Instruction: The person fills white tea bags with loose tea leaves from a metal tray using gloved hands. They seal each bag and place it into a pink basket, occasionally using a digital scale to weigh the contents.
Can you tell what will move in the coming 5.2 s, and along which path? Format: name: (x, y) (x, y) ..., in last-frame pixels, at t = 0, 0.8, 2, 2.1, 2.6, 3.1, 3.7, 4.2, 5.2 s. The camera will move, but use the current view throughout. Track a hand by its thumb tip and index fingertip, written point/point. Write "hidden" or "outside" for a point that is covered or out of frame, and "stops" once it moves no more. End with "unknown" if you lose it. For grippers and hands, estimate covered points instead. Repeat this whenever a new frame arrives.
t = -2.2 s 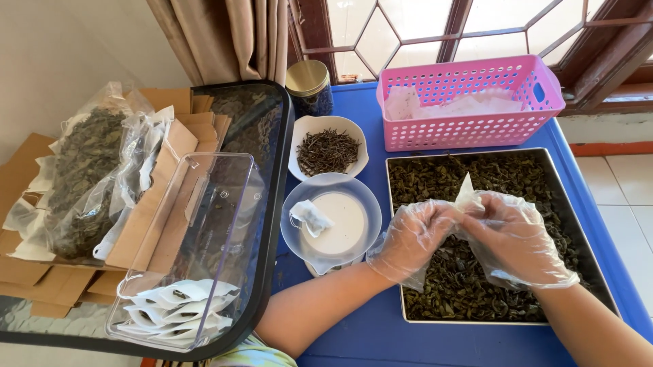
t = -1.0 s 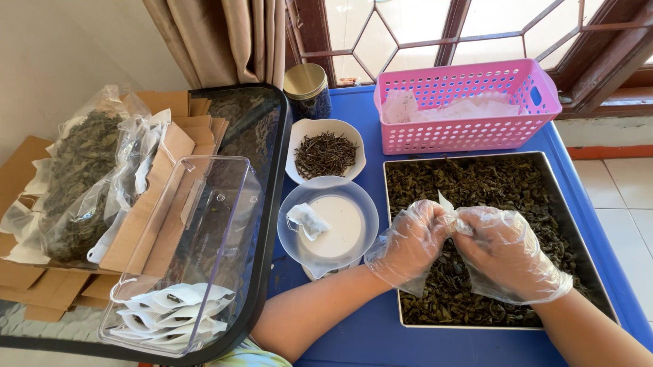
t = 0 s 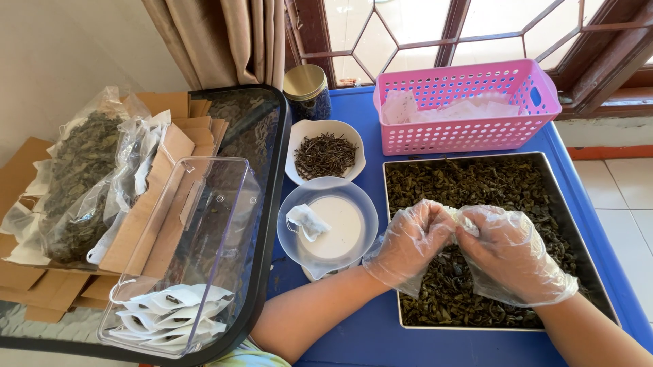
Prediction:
white tea bag: (456, 218) (452, 224) (459, 229) (458, 229) (457, 229) (451, 233) (453, 232) (452, 238) (456, 238)
left hand: (451, 223)/(447, 228) (448, 223)/(451, 232) (448, 226)/(442, 234) (446, 225)/(440, 233) (444, 219)/(445, 227) (445, 229)/(453, 234) (450, 226)/(445, 242) (448, 227)/(442, 239) (450, 222)/(448, 233)
right hand: (463, 234)/(457, 228) (456, 232)/(456, 227) (473, 229)/(491, 248) (471, 229)/(489, 247) (465, 226)/(458, 217) (449, 240)/(451, 227) (452, 238)/(455, 229) (454, 238)/(451, 231) (453, 233)/(458, 221)

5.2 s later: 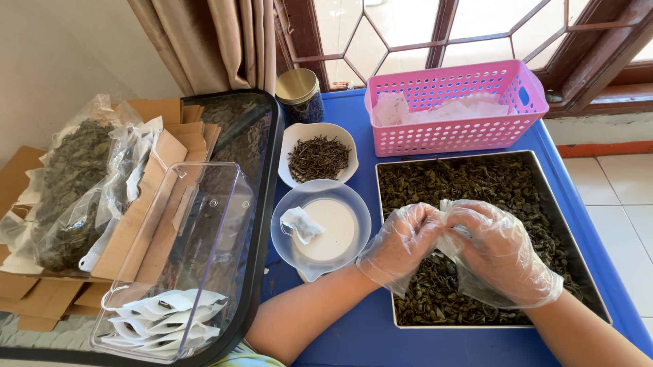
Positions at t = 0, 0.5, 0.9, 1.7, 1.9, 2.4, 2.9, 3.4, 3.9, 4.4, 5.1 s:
white tea bag: (447, 236) (449, 238) (448, 218) (447, 219) (446, 220) (445, 221) (443, 223) (444, 225) (446, 228) (447, 233) (445, 247)
left hand: (440, 220)/(439, 232) (443, 220)/(438, 233) (432, 212)/(437, 222) (435, 214)/(442, 219) (435, 214)/(442, 220) (439, 218)/(446, 214) (441, 215)/(453, 220) (441, 219)/(454, 214) (444, 223)/(455, 224) (445, 224)/(450, 230) (454, 252)/(448, 235)
right hand: (445, 232)/(449, 220) (445, 233)/(448, 223) (472, 211)/(477, 205) (468, 218)/(468, 210) (470, 218)/(466, 210) (461, 219)/(465, 213) (458, 223)/(458, 221) (453, 225)/(455, 215) (440, 241)/(434, 226) (451, 238)/(430, 220) (448, 239)/(426, 220)

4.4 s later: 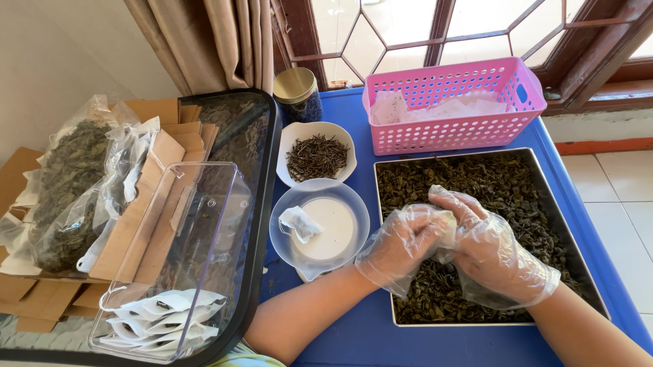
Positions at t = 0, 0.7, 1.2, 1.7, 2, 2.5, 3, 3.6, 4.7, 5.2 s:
white tea bag: (445, 230) (444, 244) (441, 242) (440, 243) (433, 231) (438, 239) (439, 241) (431, 230) stops
handful of dried tea leaves: hidden hidden hidden hidden hidden hidden hidden (472, 198) (462, 212) (448, 210)
left hand: (443, 222)/(448, 228) (452, 250)/(447, 232) (449, 235)/(441, 233) (449, 241)/(440, 244) (452, 229)/(441, 236) (455, 240)/(439, 246) (454, 241)/(445, 244) (446, 230)/(436, 242) (454, 233)/(437, 238) (450, 233)/(423, 240)
right hand: (449, 235)/(428, 218) (446, 236)/(425, 218) (444, 234)/(427, 205) (463, 236)/(447, 241) (470, 227)/(455, 207) (477, 242)/(457, 231) (432, 214)/(423, 176) (468, 207)/(449, 191) (463, 224)/(453, 204) (470, 231)/(452, 203)

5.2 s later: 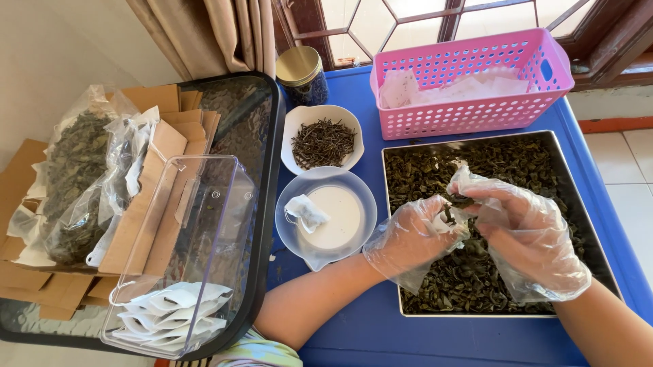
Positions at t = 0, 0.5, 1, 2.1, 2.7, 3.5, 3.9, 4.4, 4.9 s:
white tea bag: (445, 220) (445, 222) (444, 223) (444, 220) (445, 225) (452, 198) (451, 199) (447, 206) (449, 218)
handful of dried tea leaves: (460, 202) (452, 217) (457, 213) (450, 218) hidden hidden hidden hidden hidden
left hand: (462, 225)/(433, 232) (464, 225)/(455, 222) (466, 221)/(451, 225) (458, 225)/(447, 219) (464, 234)/(456, 209) (444, 204)/(458, 189) (447, 205)/(446, 185) (437, 203)/(436, 195) (451, 212)/(453, 208)
right hand: (483, 224)/(465, 195) (470, 219)/(462, 211) (476, 210)/(465, 203) (468, 223)/(457, 211) (459, 233)/(441, 225) (467, 218)/(465, 198) (485, 208)/(469, 195) (461, 218)/(459, 204) (448, 237)/(437, 213)

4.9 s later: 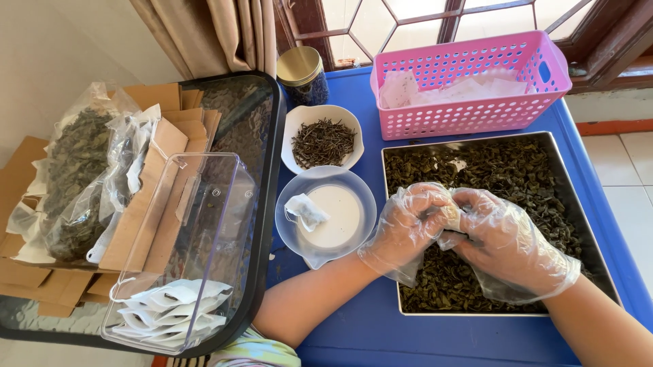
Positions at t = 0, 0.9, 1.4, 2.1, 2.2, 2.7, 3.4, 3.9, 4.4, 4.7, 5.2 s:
white tea bag: (449, 216) (446, 212) (453, 210) (431, 212) (432, 212) (446, 225) stops
handful of dried tea leaves: hidden hidden hidden hidden hidden (494, 199) (483, 207) (469, 212) (466, 219) (466, 218) (480, 203)
left hand: (451, 210)/(453, 206) (445, 209)/(449, 201) (467, 229)/(456, 189) (445, 214)/(450, 205) (449, 215)/(450, 207) (461, 229)/(448, 233) (454, 224)/(432, 235) (459, 225)/(443, 239) (455, 225)/(436, 237) (455, 227)/(441, 235) (462, 230)/(444, 237)
right hand: (447, 236)/(437, 212) (451, 227)/(442, 210) (458, 222)/(455, 212) (452, 236)/(447, 213) (461, 225)/(450, 205) (492, 204)/(486, 191) (488, 210)/(484, 199) (477, 221)/(478, 208) (479, 224)/(471, 217) (482, 215)/(466, 212) (485, 210)/(494, 198)

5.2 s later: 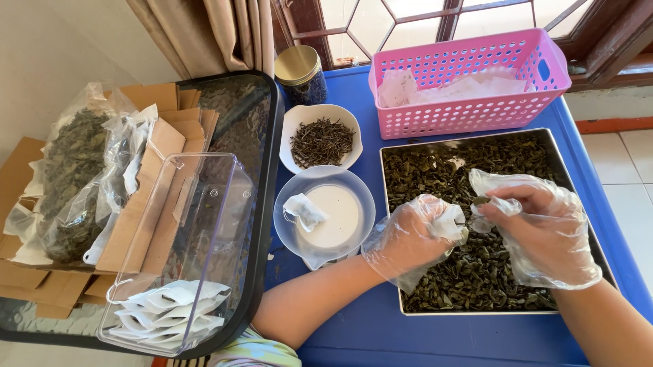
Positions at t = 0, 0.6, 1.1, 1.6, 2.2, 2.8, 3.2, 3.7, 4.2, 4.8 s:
white tea bag: (448, 221) (446, 218) (444, 217) (441, 217) (443, 211) (450, 206) (450, 202) (449, 206) (451, 214) (452, 207)
left hand: (462, 229)/(444, 236) (462, 225)/(449, 229) (461, 218)/(448, 229) (453, 223)/(440, 229) (457, 220)/(456, 193) (445, 208)/(455, 190) (439, 202)/(457, 200) (441, 203)/(458, 210) (449, 214)/(465, 202) (451, 212)/(453, 190)
right hand: (485, 208)/(493, 196) (495, 208)/(494, 202) (469, 217)/(470, 212) (461, 229)/(455, 215) (469, 214)/(460, 208) (473, 203)/(469, 197) (473, 207)/(477, 192) (462, 225)/(460, 204) (449, 239)/(430, 216) (464, 216)/(465, 206)

